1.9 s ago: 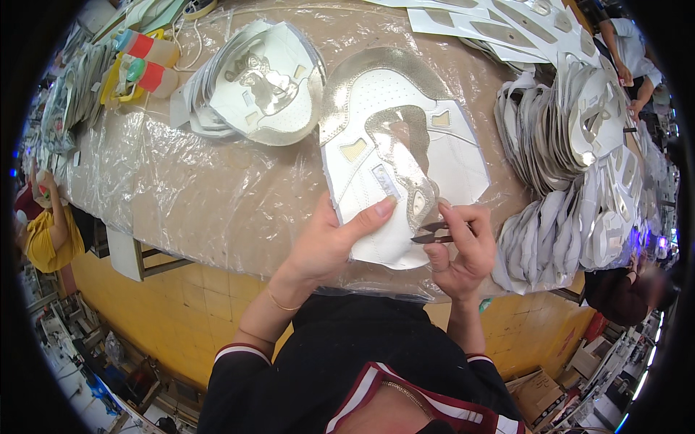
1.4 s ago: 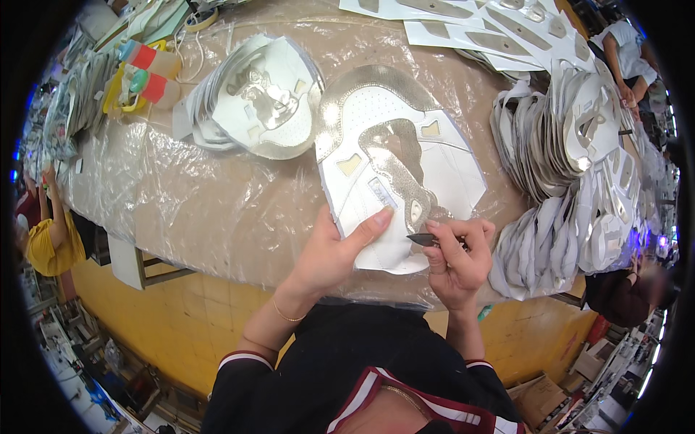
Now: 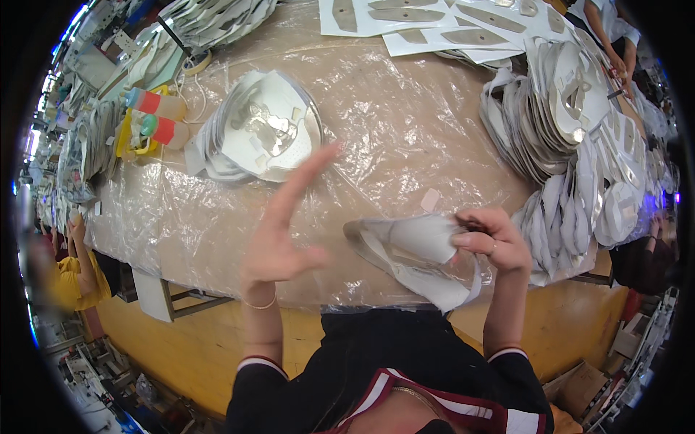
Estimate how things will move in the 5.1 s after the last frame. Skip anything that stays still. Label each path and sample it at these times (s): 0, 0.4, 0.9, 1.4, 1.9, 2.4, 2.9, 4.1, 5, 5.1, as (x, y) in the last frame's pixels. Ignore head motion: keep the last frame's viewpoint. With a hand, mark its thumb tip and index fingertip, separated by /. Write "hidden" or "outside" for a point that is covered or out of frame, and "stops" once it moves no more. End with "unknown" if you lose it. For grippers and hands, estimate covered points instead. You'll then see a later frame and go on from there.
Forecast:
white and metallic gold shoe upper: (418, 255) (406, 253) (393, 254) (394, 254) (396, 256) (394, 258) (396, 255) (411, 240) (387, 285) (388, 286)
small dark thread snips: hidden (481, 198) (431, 243) (421, 242) (421, 246) (421, 254) (428, 243) (506, 207) (418, 244) (414, 245)
left hand: (340, 256)/(336, 154) (389, 217)/(391, 218) (391, 238)/(395, 226) (392, 237)/(394, 227) (387, 234)/(393, 231) (390, 242)/(400, 231) (390, 234)/(399, 223) (380, 249)/(391, 204) (384, 262)/(393, 255) (387, 264)/(395, 258)
right hand: (456, 242)/(441, 234) (456, 226)/(473, 182) (430, 258)/(428, 227) (426, 256)/(424, 230) (424, 256)/(424, 232) (416, 269)/(413, 243) (420, 254)/(420, 236) (479, 202)/(474, 198) (418, 257)/(416, 224) (416, 259)/(413, 226)

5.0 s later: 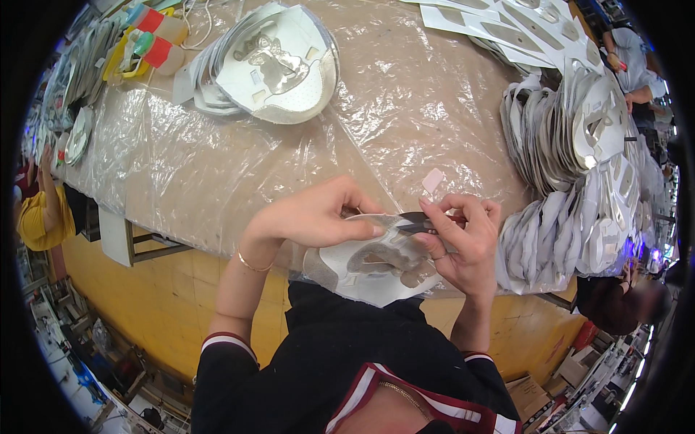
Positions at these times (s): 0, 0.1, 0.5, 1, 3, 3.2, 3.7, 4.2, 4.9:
white and metallic gold shoe upper: (375, 263) (375, 264) (378, 266) (379, 267) (400, 267) (401, 261) (419, 206) (406, 176) (400, 184)
small dark thread snips: (419, 224) (415, 224) (416, 224) (418, 225) (436, 246) (426, 243) (519, 194) (515, 190) (434, 190)
left hand: (378, 236)/(386, 231) (381, 239)/(388, 234) (384, 243)/(388, 239) (385, 243)/(391, 238) (384, 255)/(408, 246) (384, 245)/(405, 237) (380, 166)/(389, 161) (380, 161)/(385, 161) (364, 181)/(360, 155)
right hand: (415, 238)/(422, 202) (412, 239)/(418, 204) (413, 237)/(420, 206) (414, 238)/(420, 211) (436, 255)/(426, 239) (437, 247)/(429, 230) (504, 197)/(503, 168) (473, 171)/(496, 157) (409, 194)/(413, 188)

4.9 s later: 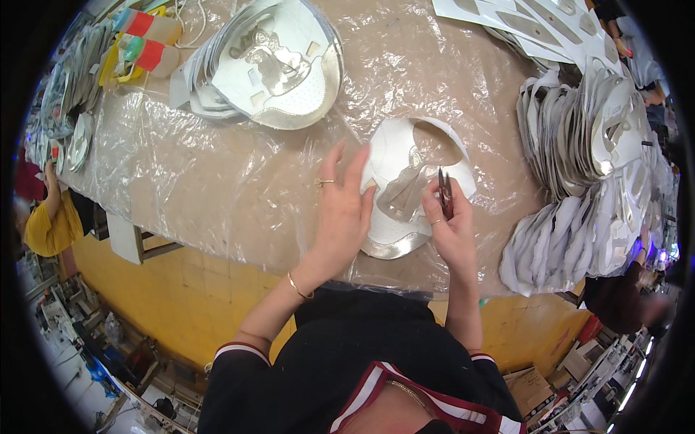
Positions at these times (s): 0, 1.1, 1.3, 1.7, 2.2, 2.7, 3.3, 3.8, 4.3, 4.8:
white and metallic gold shoe upper: (410, 187) (413, 177) (411, 177) (412, 177) (411, 176) (412, 175) (411, 186) (406, 220) (398, 258) (410, 250)
small dark thread snips: (445, 193) (405, 189) (404, 188) (401, 189) (394, 186) (391, 185) (435, 185) (440, 215) (460, 266) (456, 282)
left hand: (373, 183)/(368, 157) (371, 186)/(381, 169) (371, 183)/(378, 171) (372, 182)/(377, 173) (369, 174)/(370, 168) (368, 173)/(370, 168) (374, 167)/(362, 142) (401, 203)/(400, 178) (400, 281)/(422, 192) (406, 270)/(440, 185)
right hand: (419, 197)/(423, 190) (407, 205)/(413, 184) (407, 202)/(413, 182) (408, 204)/(409, 185) (399, 200)/(403, 182) (397, 198)/(399, 180) (432, 202)/(441, 180) (432, 225)/(445, 203) (421, 273)/(433, 245) (419, 266)/(424, 251)

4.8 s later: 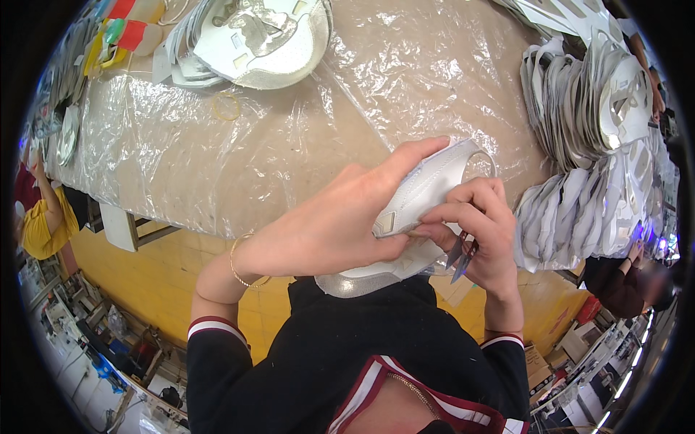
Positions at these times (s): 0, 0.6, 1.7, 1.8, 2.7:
white and metallic gold shoe upper: (410, 217) (405, 209) (417, 120) (414, 138) (390, 169)
small dark thread snips: (463, 254) (479, 216) (514, 185) (517, 189) (437, 162)
left hand: (407, 239)/(443, 144) (404, 232)/(434, 134) (359, 116)/(335, 77) (359, 116)/(318, 73) (405, 160)/(400, 151)
right hand: (420, 236)/(427, 218) (434, 211)/(445, 202) (488, 148)/(477, 128) (490, 150)/(479, 129) (434, 176)/(450, 153)

